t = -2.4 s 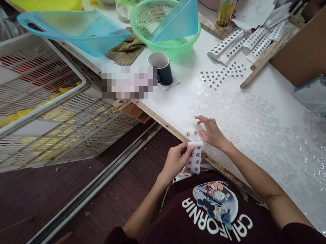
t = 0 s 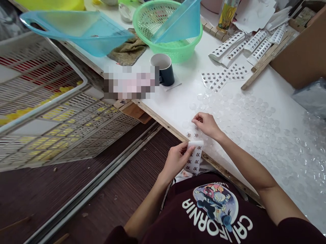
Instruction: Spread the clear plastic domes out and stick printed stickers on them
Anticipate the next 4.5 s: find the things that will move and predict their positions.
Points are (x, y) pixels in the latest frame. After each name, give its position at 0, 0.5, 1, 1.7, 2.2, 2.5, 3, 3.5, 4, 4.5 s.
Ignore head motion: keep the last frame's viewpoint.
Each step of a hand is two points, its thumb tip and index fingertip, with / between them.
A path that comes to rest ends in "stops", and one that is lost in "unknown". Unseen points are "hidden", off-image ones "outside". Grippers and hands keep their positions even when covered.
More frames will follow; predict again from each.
white printed sticker sheet: (194, 157) (193, 155) (194, 147) (194, 149) (197, 153) (197, 153) (196, 153) (196, 153) (195, 156) (196, 157)
small printed sticker: hidden hidden hidden (199, 141) (210, 125) (206, 126) stops
left hand: (194, 147)/(186, 156) (192, 146)/(186, 155) (193, 142)/(192, 141) (192, 140)/(188, 150) (196, 143)/(191, 153) (196, 143)/(191, 153) (193, 144)/(189, 153) (193, 144)/(190, 154) (195, 144)/(194, 148) (196, 143)/(191, 153)
right hand: (193, 121)/(193, 122) (192, 121)/(191, 115) (197, 141)/(199, 143) (201, 139)/(203, 142) (211, 125)/(216, 118) (206, 125)/(204, 118) (206, 134)/(206, 136) (202, 139)/(202, 137) (203, 148)/(204, 150) (206, 146)/(206, 148)

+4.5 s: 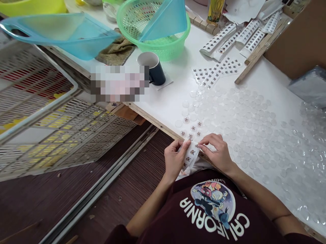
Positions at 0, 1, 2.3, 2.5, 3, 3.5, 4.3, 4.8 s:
white printed sticker sheet: (190, 155) (186, 150) (192, 154) (193, 155) (197, 155) (188, 155) (186, 153) (191, 152)
small printed sticker: (197, 146) hidden hidden hidden hidden (206, 137) hidden hidden
left hand: (189, 141)/(185, 152) (184, 144)/(181, 152) (193, 145)/(193, 146) (195, 145)/(194, 148) (197, 145)/(193, 152) (186, 143)/(185, 150) (185, 143)/(183, 150) (191, 141)/(187, 149)
right hand: (199, 143)/(200, 146) (200, 141)/(194, 134) (196, 147)/(197, 146) (199, 147)/(199, 146) (202, 143)/(203, 133) (195, 116)/(195, 108) (194, 118)/(196, 112) (200, 122)/(201, 116)

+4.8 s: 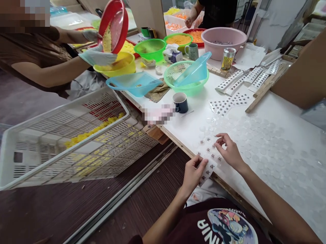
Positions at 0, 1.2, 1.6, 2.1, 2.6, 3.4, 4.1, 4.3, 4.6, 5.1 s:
white printed sticker sheet: (207, 171) (208, 168) (203, 169) (211, 177) (220, 185) (216, 179) stops
left hand: (208, 159)/(204, 167) (208, 162)/(205, 171) (202, 162)/(201, 169) (210, 160)/(209, 163) (221, 169)/(215, 177) (213, 170)/(210, 177) (212, 170)/(209, 176) (213, 170)/(209, 176) (214, 169)/(210, 175) (215, 168)/(211, 175)
right hand: (216, 143)/(216, 138) (197, 143)/(196, 145) (198, 140)/(199, 143) (214, 161)/(215, 164) (225, 167)/(225, 157) (220, 149)/(216, 142) (226, 147)/(225, 149) (226, 147)/(224, 149) (227, 146)/(225, 149) (226, 146)/(226, 144)

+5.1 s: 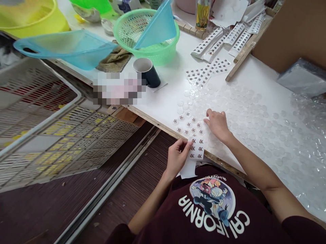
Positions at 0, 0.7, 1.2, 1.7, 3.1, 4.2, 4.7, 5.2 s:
white printed sticker sheet: (196, 150) (200, 149) (212, 138) (209, 155) (207, 149) (200, 144) (199, 144) (200, 156)
left hand: (193, 142)/(190, 149) (197, 139)/(194, 146) (198, 141)/(197, 148) (212, 161)/(211, 153) (203, 154)/(205, 156) (198, 153)/(200, 154) (196, 153)/(197, 154) (198, 145)/(197, 144)
right hand: (205, 119)/(205, 118) (206, 137)/(207, 139) (214, 125)/(220, 118) (207, 143)/(212, 130) (209, 128)/(207, 121) (214, 130)/(211, 120) (219, 129)/(218, 119) (204, 147)/(205, 130)

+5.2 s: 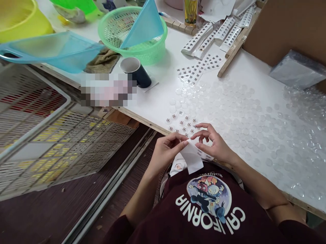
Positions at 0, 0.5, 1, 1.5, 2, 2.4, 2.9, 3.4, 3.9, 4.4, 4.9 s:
white printed sticker sheet: (192, 154) (183, 153) (186, 153) (187, 154) (189, 147) (190, 156) (191, 157) (192, 157) (187, 159) (185, 158) (181, 155)
left hand: (189, 143)/(188, 142) (176, 143)/(177, 142) (180, 144)/(182, 143) (182, 143)/(184, 144) (192, 152)/(188, 137) (189, 144)/(189, 147) (190, 143)/(188, 152) (191, 147)/(187, 156) (186, 153)/(181, 162) (185, 152)/(181, 160) (181, 149)/(176, 158)
right hand: (194, 145)/(196, 128) (211, 128)/(211, 129) (205, 134)/(204, 136) (206, 131)/(204, 128) (194, 143)/(193, 133) (195, 145)/(195, 145) (193, 144)/(194, 134) (197, 145)/(200, 135) (200, 134)/(201, 124) (198, 131)/(196, 130) (192, 138)/(191, 140)

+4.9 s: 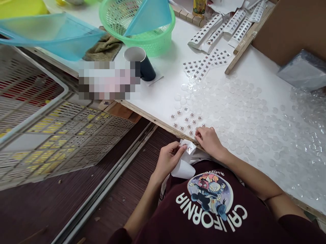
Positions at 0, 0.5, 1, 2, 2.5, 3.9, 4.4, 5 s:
white printed sticker sheet: (186, 152) (189, 152) (196, 149) (195, 153) (194, 152) (201, 153) (201, 154) (203, 156)
left hand: (186, 146)/(180, 156) (189, 140)/(185, 149) (193, 139)/(193, 140) (193, 140)/(193, 139) (192, 140)/(192, 139) (201, 143)/(199, 147) (200, 143)/(196, 151) (205, 147)/(199, 156)
right hand: (197, 136)/(195, 138) (192, 139)/(196, 135) (200, 145)/(200, 142) (216, 144)/(216, 145) (214, 140)/(215, 142) (207, 141)/(207, 141) (205, 145)/(206, 144) (214, 138)/(217, 129)

